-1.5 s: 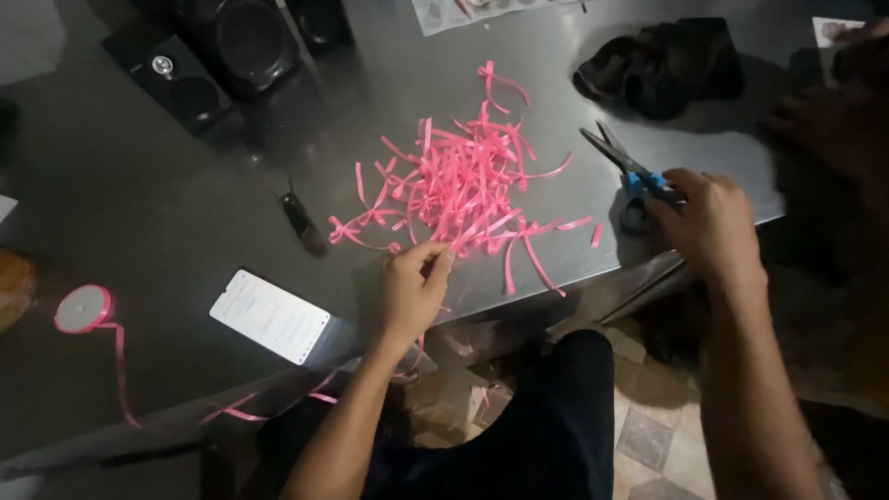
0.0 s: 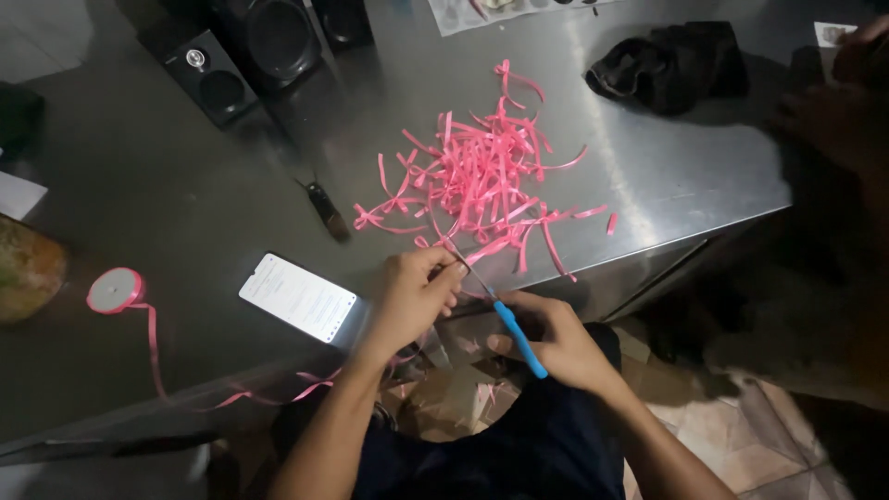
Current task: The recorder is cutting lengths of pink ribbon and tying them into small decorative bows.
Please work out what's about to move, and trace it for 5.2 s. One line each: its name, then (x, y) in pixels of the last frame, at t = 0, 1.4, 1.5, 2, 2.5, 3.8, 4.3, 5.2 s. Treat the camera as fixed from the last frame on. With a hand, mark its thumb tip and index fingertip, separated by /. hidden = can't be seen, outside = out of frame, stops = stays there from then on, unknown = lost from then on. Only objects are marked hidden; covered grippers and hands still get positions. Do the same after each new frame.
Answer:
blue-handled scissors: (501, 311) (549, 249) (588, 223) (604, 171) (630, 183) stops
long pink ribbon strand: (317, 382) (319, 383) (319, 383) (319, 383) (319, 383) (350, 312) (440, 275) (490, 293)
small pink ribbon bow: (489, 247) (475, 248) (477, 208) hidden hidden hidden hidden hidden
left hand: (460, 267)/(461, 275) (468, 237)/(475, 248) (471, 215)/(482, 204) (406, 160)/(424, 138) (240, 433)/(218, 444) (483, 329)/(481, 314) (308, 268)/(318, 278) (488, 290)/(477, 306)
right hand: (493, 344)/(493, 301) (536, 293)/(533, 247) (566, 242)/(590, 201) (601, 204)/(597, 171) (417, 437)/(410, 427) (511, 319)/(510, 335) (609, 275)/(607, 286) (520, 299)/(518, 300)

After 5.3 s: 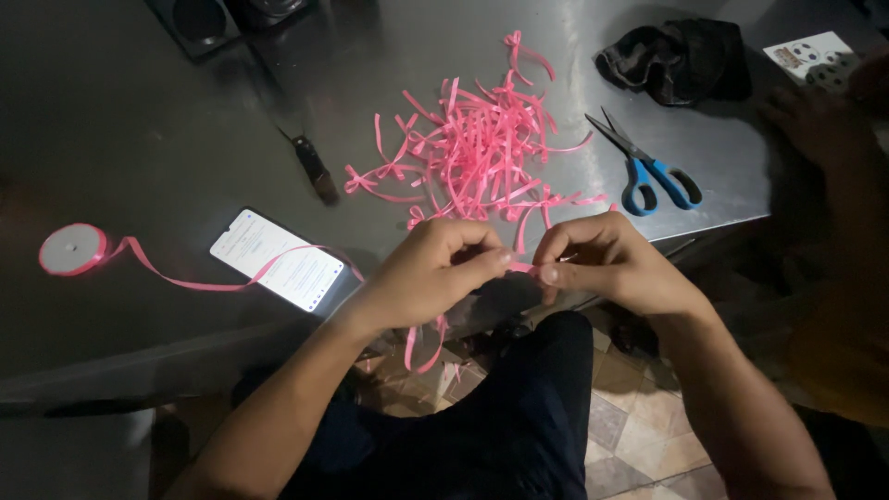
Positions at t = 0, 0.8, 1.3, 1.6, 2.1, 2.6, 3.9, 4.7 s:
long pink ribbon strand: (521, 267) (529, 258) (506, 264) (496, 276) (500, 297) (499, 290) (444, 302) (475, 296)
left hand: (508, 261)/(494, 280) (468, 263)/(463, 281) (439, 261)/(447, 283) (451, 254)/(471, 251) (492, 305)/(476, 277) (487, 301)/(494, 292) (457, 268)/(434, 247) (476, 305)/(479, 277)
right hand: (545, 274)/(542, 279) (609, 252)/(591, 257) (626, 242)/(602, 249) (563, 256)/(543, 261) (514, 289)/(527, 268) (508, 285)/(508, 285) (467, 345)/(455, 341) (511, 362)/(494, 354)

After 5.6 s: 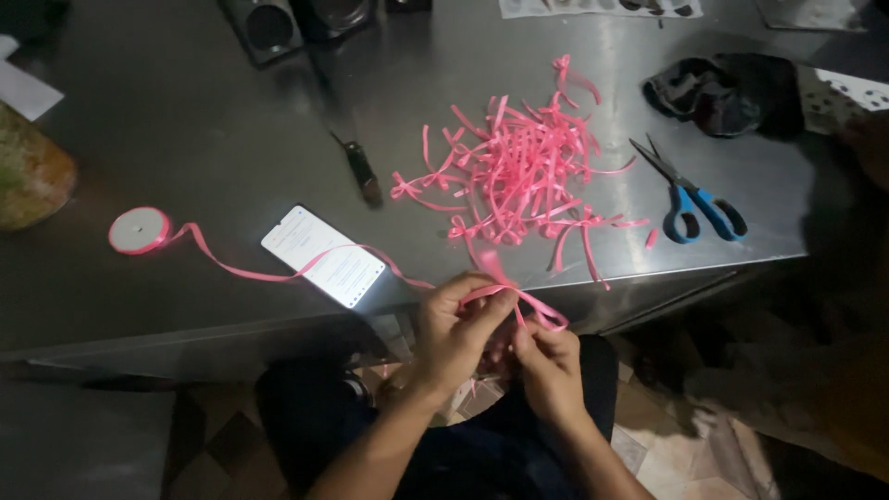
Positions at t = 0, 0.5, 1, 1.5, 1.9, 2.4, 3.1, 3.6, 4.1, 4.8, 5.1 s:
long pink ribbon strand: (511, 290) (508, 284) (536, 299) (539, 291) (554, 283) (568, 274) (560, 270) (512, 292) (499, 294) (498, 296) (505, 302)
left hand: (510, 296)/(513, 293) (505, 287)/(508, 288) (524, 318)/(525, 304) (519, 301)/(524, 301) (508, 314)/(509, 316) (485, 335)/(486, 338) (472, 342)/(472, 343) (487, 296)/(491, 295) (495, 300)/(500, 298) (492, 300)/(497, 299) (496, 309)/(497, 302)
right hand: (522, 334)/(506, 348) (509, 364)/(500, 381) (561, 304)/(553, 299) (538, 299)/(528, 290) (555, 290)/(549, 281) (571, 281)/(566, 278) (564, 277)/(562, 277) (522, 309)/(522, 301) (509, 322)/(502, 325) (506, 330)/(500, 333) (520, 310)/(514, 298)

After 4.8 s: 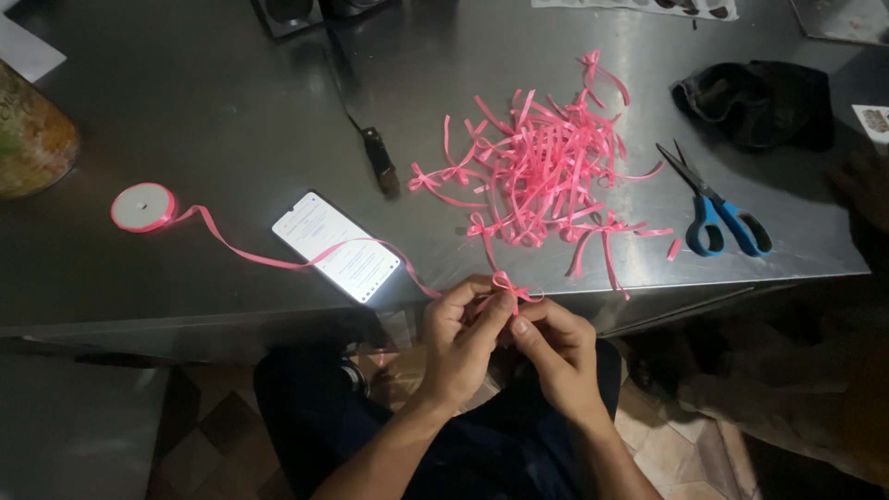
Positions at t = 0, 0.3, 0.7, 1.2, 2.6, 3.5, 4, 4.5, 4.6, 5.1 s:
blue-handled scissors: (713, 204) (713, 204) (713, 204) (713, 204) (713, 204) (713, 204) (715, 203) (567, 313) (562, 302) (573, 287)
long pink ribbon strand: (513, 290) (521, 298) (519, 302) (517, 322) (561, 253) (552, 210) (407, 235) (399, 228) (396, 228) (388, 226)
left hand: (508, 295)/(512, 293) (513, 305)/(514, 297) (501, 303)/(508, 288) (504, 313)/(504, 303) (506, 279)/(517, 285) (523, 220)/(518, 225) (524, 219)/(521, 223) (530, 224)/(528, 227) (529, 232)/(528, 234) (522, 232)/(520, 241)
right hand: (518, 326)/(510, 328) (535, 308)/(531, 294) (533, 304)/(533, 290) (522, 326)/(519, 302) (620, 227)/(629, 226) (628, 190)/(629, 162) (734, 228)/(737, 192) (568, 355)/(566, 312) (566, 341)/(562, 302) (584, 323)/(575, 286)

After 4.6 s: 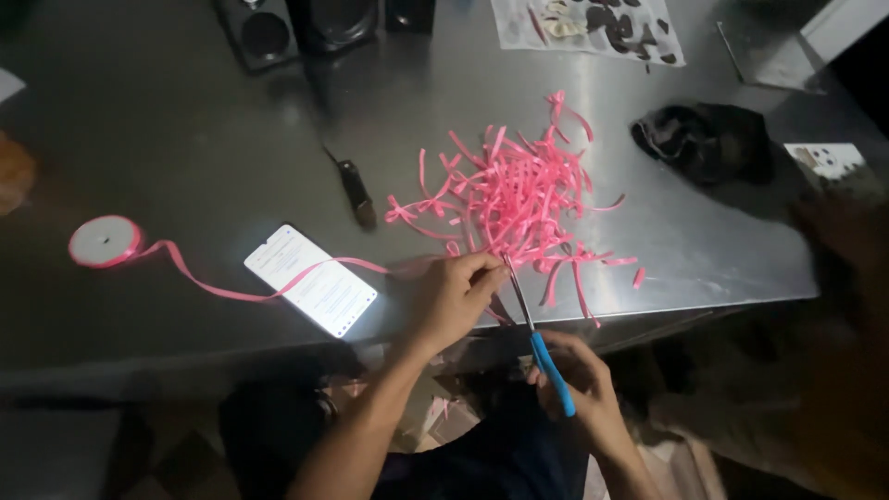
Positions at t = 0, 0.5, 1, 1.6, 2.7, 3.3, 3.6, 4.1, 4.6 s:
blue-handled scissors: (536, 337) (546, 323) (552, 322) (545, 322) (530, 318) (529, 317) (527, 316) (526, 315) (558, 268)
long pink ribbon strand: (369, 265) (357, 265) (362, 265) (365, 267) (361, 267) (357, 267) (356, 266) (262, 295) (262, 295)
left hand: (504, 270)/(503, 271) (497, 270)/(495, 278) (501, 272)/(498, 278) (499, 275)/(499, 275) (492, 271)/(501, 271) (492, 271)/(491, 279) (491, 271)/(488, 279) (491, 269)/(493, 279) (512, 253)/(511, 263)
right hand: (541, 378)/(536, 337) (558, 359)/(548, 321) (562, 356)/(550, 322) (555, 357)/(546, 318) (530, 350)/(527, 313) (531, 349)/(526, 310) (534, 347)/(528, 310) (543, 351)/(530, 331) (574, 299)/(559, 282)

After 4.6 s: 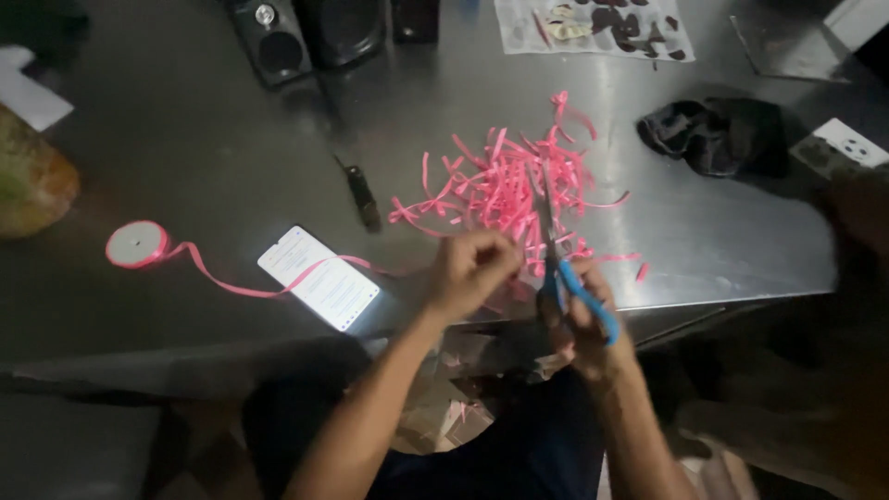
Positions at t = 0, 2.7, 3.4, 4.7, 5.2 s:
blue-handled scissors: (561, 267) (658, 228) stops
pink ribbon spool: (138, 244) (89, 247) (134, 242) stops
long pink ribbon strand: (285, 292) (276, 397) (515, 339) (507, 337) (497, 333)
left hand: (517, 255)/(518, 265) (171, 291)/(132, 263) (508, 347)/(514, 361) (453, 338)/(459, 365) (435, 336)/(453, 354)
right hand: (578, 296)/(565, 282) (576, 466)/(558, 449) (543, 342)/(535, 327) (586, 339)/(569, 348) (603, 325)/(580, 333)

